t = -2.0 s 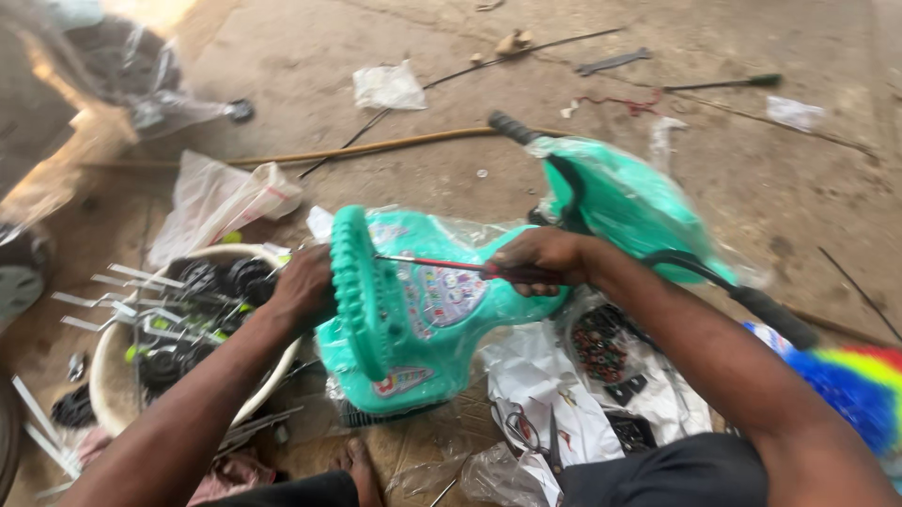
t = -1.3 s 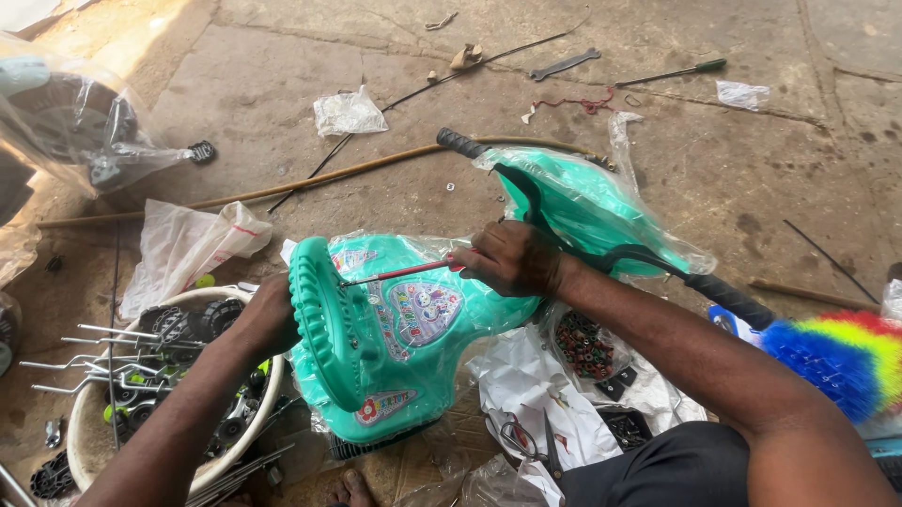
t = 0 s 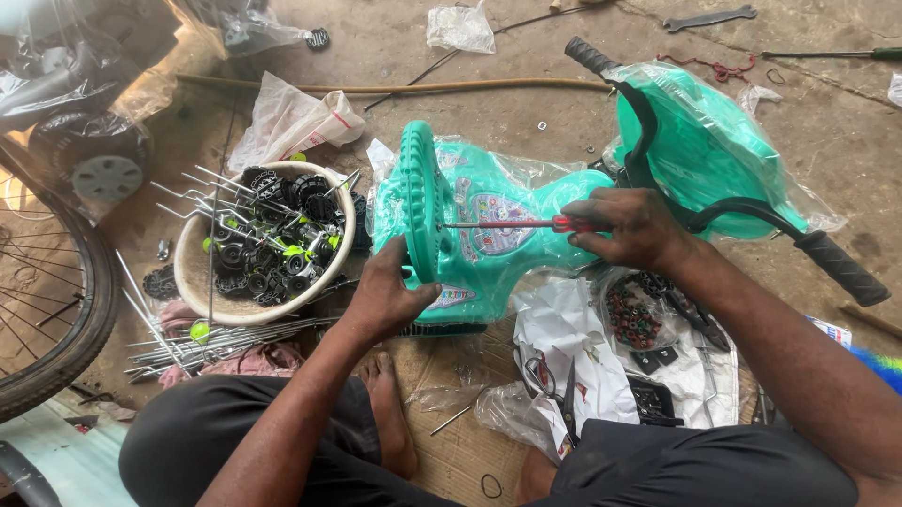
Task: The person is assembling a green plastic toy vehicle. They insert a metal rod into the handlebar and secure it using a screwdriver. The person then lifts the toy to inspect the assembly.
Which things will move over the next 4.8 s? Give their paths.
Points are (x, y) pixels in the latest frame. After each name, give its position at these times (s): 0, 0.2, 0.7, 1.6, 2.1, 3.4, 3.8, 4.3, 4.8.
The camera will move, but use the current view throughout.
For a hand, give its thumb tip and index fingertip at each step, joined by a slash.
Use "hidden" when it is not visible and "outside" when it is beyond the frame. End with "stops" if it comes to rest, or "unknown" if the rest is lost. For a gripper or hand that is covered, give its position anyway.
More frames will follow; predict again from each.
green plastic toy tricycle: (538, 225) (533, 218) (534, 214) (537, 215) (547, 212) (549, 213) (550, 213) (551, 205) (547, 198)
red-handled screwdriver: (533, 224) (534, 222) (524, 218) (529, 220) (536, 230) (538, 218) (540, 216) (534, 227) (552, 221)
left hand: (431, 288)/(423, 244) (409, 283)/(416, 241) (420, 224)/(424, 221) (430, 252)/(431, 240) (437, 250)/(436, 235) (442, 254)/(437, 242) (442, 250)/(438, 240) (438, 248)/(444, 235) (452, 242)/(446, 234)
right hand: (575, 241)/(564, 213) (574, 240)/(565, 214) (565, 235)/(561, 212) (563, 240)/(573, 218) (579, 253)/(580, 224) (566, 188)/(572, 205) (566, 231)/(579, 208) (542, 246)/(538, 228) (528, 228)/(522, 218)

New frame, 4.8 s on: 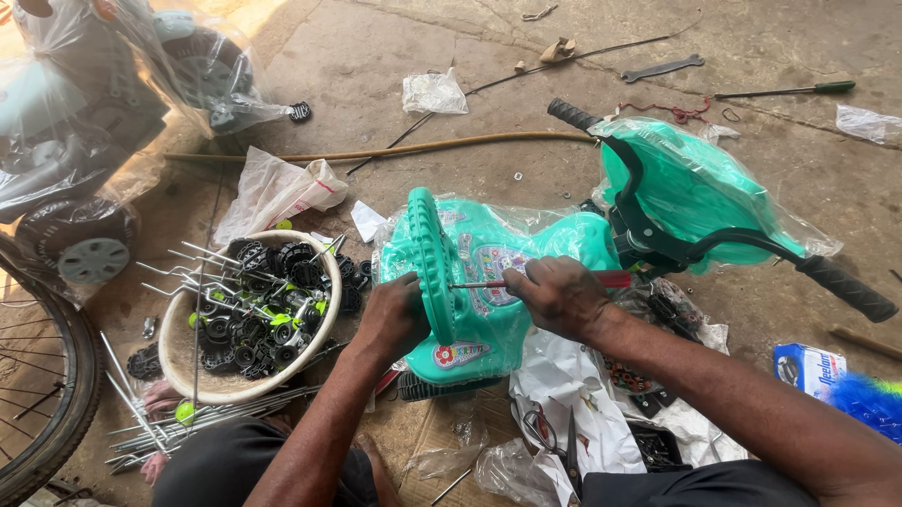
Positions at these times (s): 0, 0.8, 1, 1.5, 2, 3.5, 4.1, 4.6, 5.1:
green plastic toy tricycle: (536, 256) (540, 267) (536, 276) (534, 267) (535, 219) (513, 238) (535, 225) (558, 222) (577, 210)
red-handled screwdriver: (543, 282) (551, 376) (531, 388) (483, 417) stops
left hand: (447, 303)/(440, 295) (429, 234)/(433, 262) (446, 250)/(444, 267) (425, 238)/(425, 223) (427, 198)/(431, 198) (414, 215)/(419, 224) (464, 205)/(454, 213) (416, 205)/(395, 192) (453, 264)/(434, 236)
right hand: (519, 284)/(513, 275) (524, 364)/(520, 351) (500, 346)/(498, 322) (779, 257)/(851, 215) (718, 185)/(755, 182) (707, 181)/(735, 168) (596, 191)/(605, 173) (495, 235)/(501, 192) (527, 218)/(534, 194)

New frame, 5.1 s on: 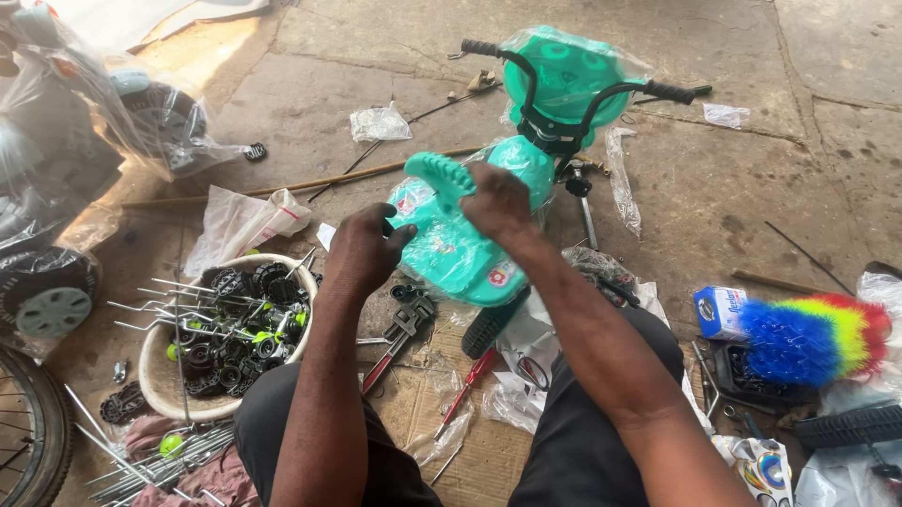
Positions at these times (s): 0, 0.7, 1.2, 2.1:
green plastic toy tricycle: (505, 183) (506, 195) (487, 164) (464, 121)
left hand: (414, 231)/(395, 214) (430, 238)/(409, 220) (414, 289)/(404, 273) (452, 339)/(451, 345)
right hand: (467, 195)/(470, 175) (455, 212)/(467, 185) (450, 222)/(451, 186) (423, 208)/(423, 164)

